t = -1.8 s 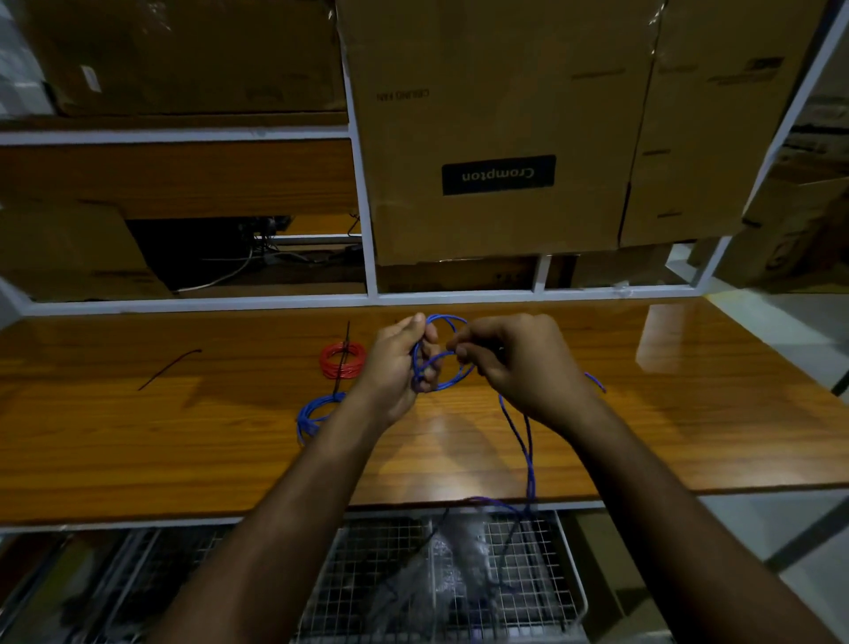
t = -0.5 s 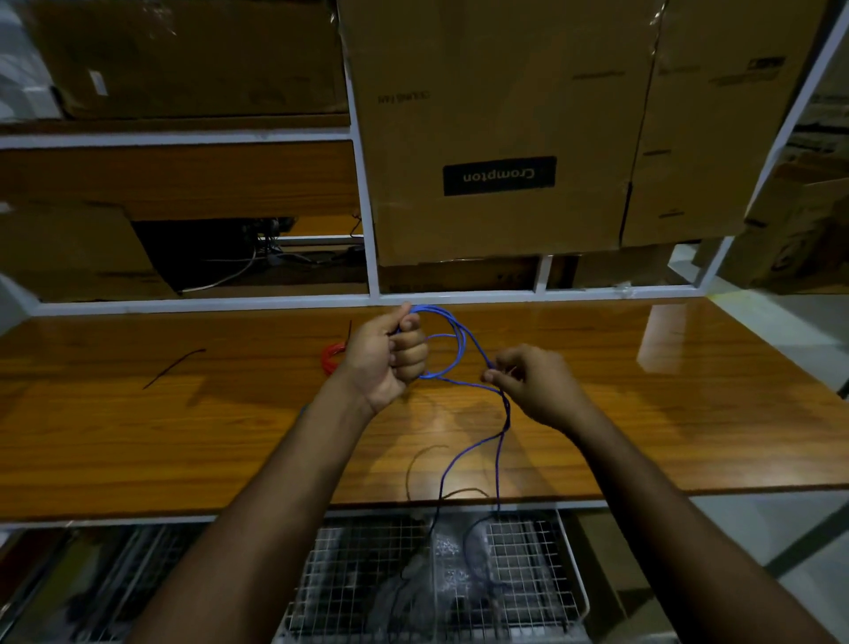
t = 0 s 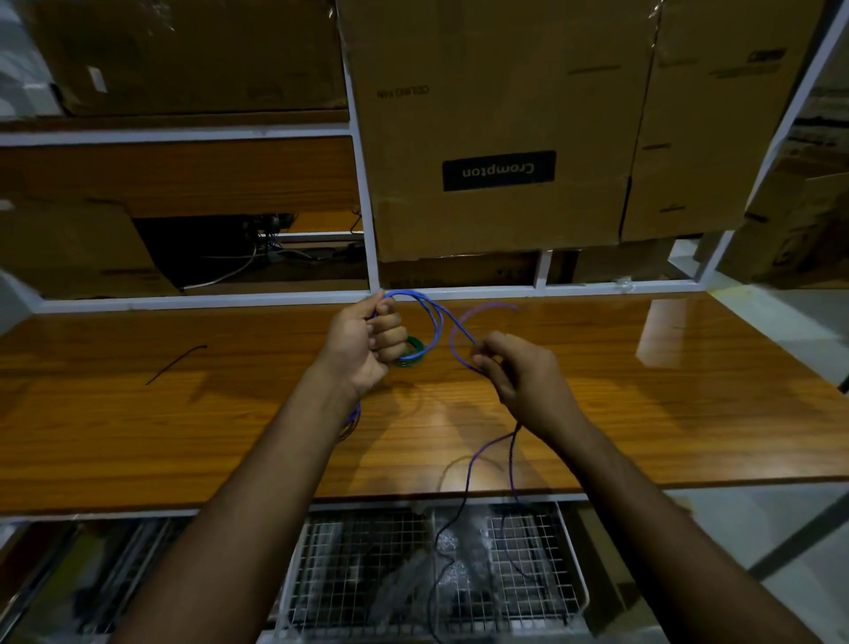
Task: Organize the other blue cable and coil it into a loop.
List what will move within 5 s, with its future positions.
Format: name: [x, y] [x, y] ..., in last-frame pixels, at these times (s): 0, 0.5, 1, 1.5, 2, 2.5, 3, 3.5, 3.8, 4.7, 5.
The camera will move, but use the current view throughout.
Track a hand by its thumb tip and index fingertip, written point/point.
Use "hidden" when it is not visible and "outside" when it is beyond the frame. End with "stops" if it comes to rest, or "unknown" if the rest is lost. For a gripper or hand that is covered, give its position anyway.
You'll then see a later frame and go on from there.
blue cable: [435, 328] [432, 321] [440, 315] [441, 312] [446, 331] [436, 318] [427, 325] [444, 342] [450, 345] [428, 307] [433, 319]
left hand: [383, 293]/[381, 310] [377, 284]/[379, 303] [385, 279]/[389, 297] [387, 279]/[387, 299] [405, 294]/[406, 319] [396, 288]/[412, 314] [391, 277]/[405, 306] [415, 303]/[422, 326] [429, 306]/[429, 331] [386, 275]/[382, 297] [394, 284]/[398, 307]
right hand: [475, 360]/[475, 355] [533, 336]/[518, 337] [498, 367]/[465, 415] [512, 382]/[489, 366] [481, 388]/[475, 390] [437, 372]/[412, 349] [432, 392]/[446, 366] [474, 299]/[474, 305] [472, 281]/[497, 313] [491, 373]/[485, 374] [446, 380]/[411, 375]

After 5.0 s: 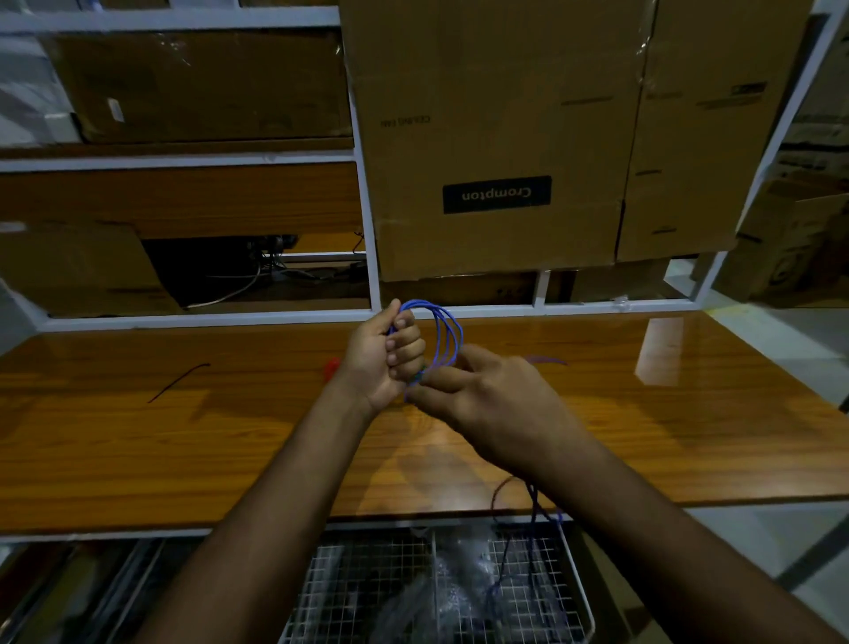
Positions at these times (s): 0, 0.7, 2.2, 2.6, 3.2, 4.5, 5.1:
blue cable: [435, 337] [442, 357] [428, 342] [434, 341] [426, 333] [418, 339] [406, 339]
left hand: [397, 304]/[401, 326] [412, 314]/[414, 338] [387, 301]/[378, 323] [396, 301]/[387, 325] [383, 296]/[379, 317] [368, 306]/[372, 326] [355, 308]/[359, 327]
right hand: [447, 397]/[414, 392] [463, 324]/[461, 331] [517, 358]/[502, 353] [516, 368]/[492, 362] [487, 392]/[486, 351] [593, 332]/[578, 319] [652, 390]/[654, 376]

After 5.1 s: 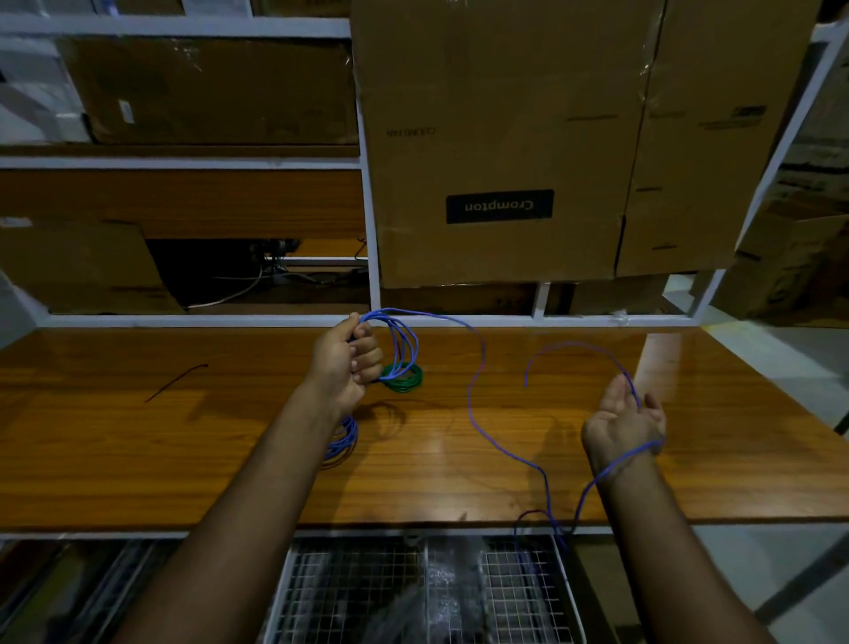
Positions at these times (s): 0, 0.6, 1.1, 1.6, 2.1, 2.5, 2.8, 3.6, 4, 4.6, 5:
blue cable: [405, 347] [422, 338] [428, 341] [427, 346] [425, 350] [442, 370] [438, 361] [438, 363] [427, 332] [408, 330] [418, 351]
left hand: [355, 315]/[359, 333] [378, 301]/[380, 324] [386, 303]/[382, 325] [386, 310]/[388, 333] [403, 314]/[411, 342] [416, 323]/[426, 350] [416, 319]/[438, 338] [410, 329]/[409, 346] [390, 300]/[394, 315] [366, 301]/[373, 315] [386, 316]/[397, 335]
right hand: [648, 406]/[651, 392] [562, 484]/[542, 456] [479, 442]/[466, 428] [456, 439]/[448, 442] [426, 354]/[425, 346] [430, 310]/[438, 309] [443, 312]/[451, 313] [489, 350]/[490, 364] [482, 412]/[475, 426] [495, 447]/[483, 430] [444, 436]/[423, 434]

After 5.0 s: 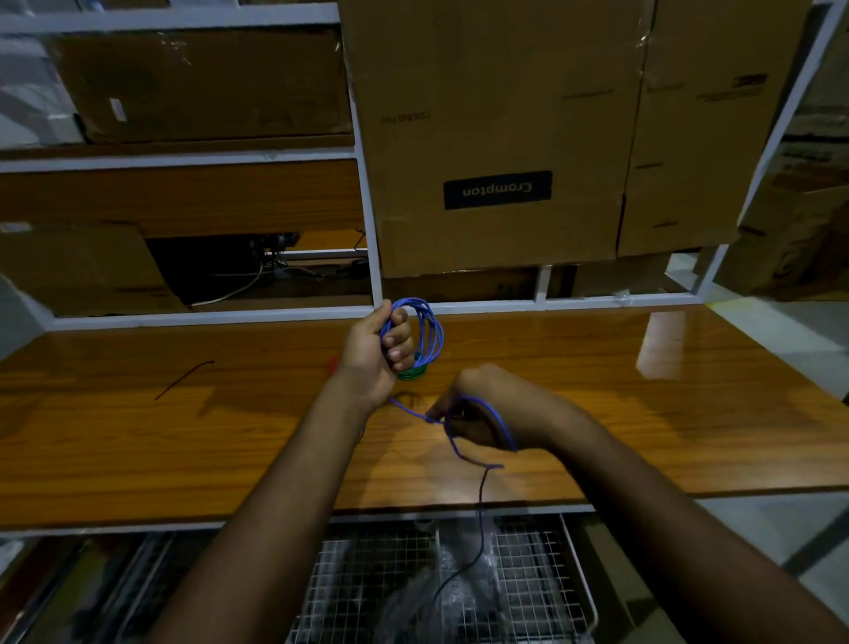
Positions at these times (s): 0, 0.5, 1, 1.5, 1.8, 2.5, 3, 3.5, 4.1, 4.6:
blue cable: [421, 337] [449, 352] [439, 360] [426, 349] [432, 364] [430, 355] [421, 355] [424, 339] [419, 350] [445, 357]
left hand: [388, 303]/[400, 322] [427, 320]/[432, 338] [420, 315]/[410, 347] [400, 309]/[399, 337] [417, 316]/[408, 347] [400, 315]/[401, 344] [391, 315]/[396, 343] [389, 296]/[395, 325] [405, 306]/[410, 334] [420, 311]/[420, 340]
right hand: [450, 419]/[429, 418] [446, 303]/[440, 299] [492, 358]/[488, 365] [508, 331]/[502, 322] [542, 301]/[532, 285] [468, 322]/[463, 327] [516, 291]/[505, 288] [497, 386]/[492, 386] [436, 331]/[421, 335] [475, 298]/[463, 313]

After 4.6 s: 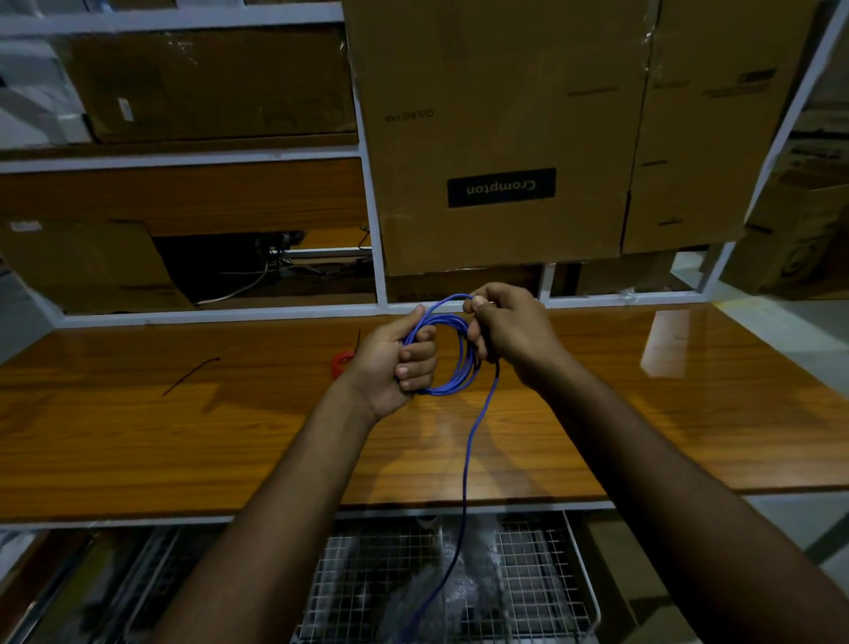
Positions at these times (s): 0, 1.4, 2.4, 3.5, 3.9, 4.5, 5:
blue cable: [447, 353] [425, 327] [435, 340] [425, 333] [424, 331] [422, 323] [432, 324]
left hand: [423, 308]/[423, 337] [397, 295]/[404, 324] [413, 297]/[418, 326] [393, 302]/[393, 323] [388, 299]/[394, 319] [383, 296]/[390, 314] [395, 301]/[408, 322]
right hand: [478, 296]/[466, 310] [424, 355]/[407, 336] [485, 288]/[501, 317] [502, 392]/[492, 392] [470, 417]/[466, 417] [449, 385]/[438, 381] [433, 376]/[420, 349]

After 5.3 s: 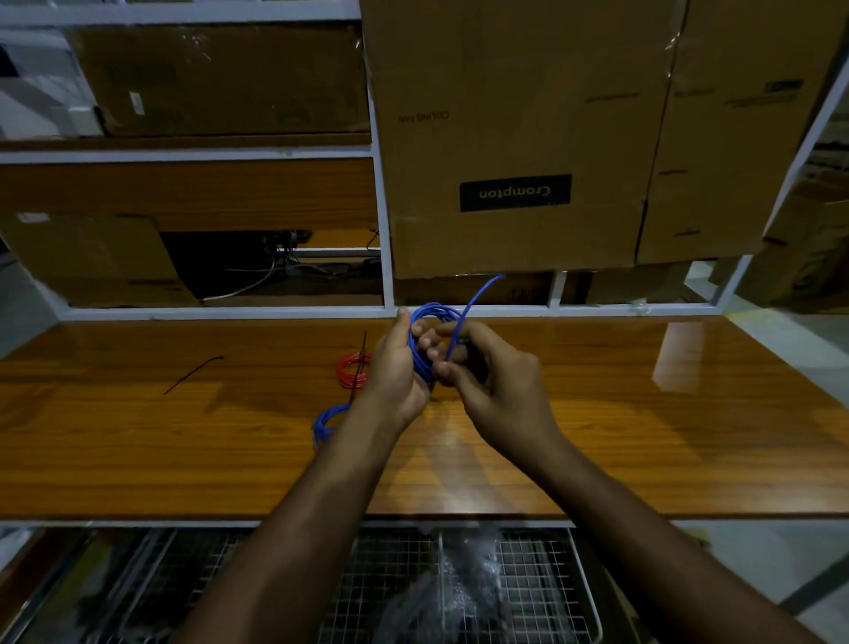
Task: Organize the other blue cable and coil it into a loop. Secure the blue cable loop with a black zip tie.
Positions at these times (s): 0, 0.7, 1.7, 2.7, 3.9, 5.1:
blue cable: [436, 336] [449, 335] [471, 374] [476, 408] [324, 422] [183, 371]
left hand: [403, 309]/[421, 335] [416, 318]/[440, 344] [439, 332]/[446, 354] [435, 360]/[454, 393] [321, 374]/[318, 412] [181, 342]/[170, 357]
right hand: [444, 365]/[437, 341] [423, 350]/[464, 347] [494, 324]/[472, 312] [498, 381]/[483, 382] [330, 396]/[337, 406] unknown

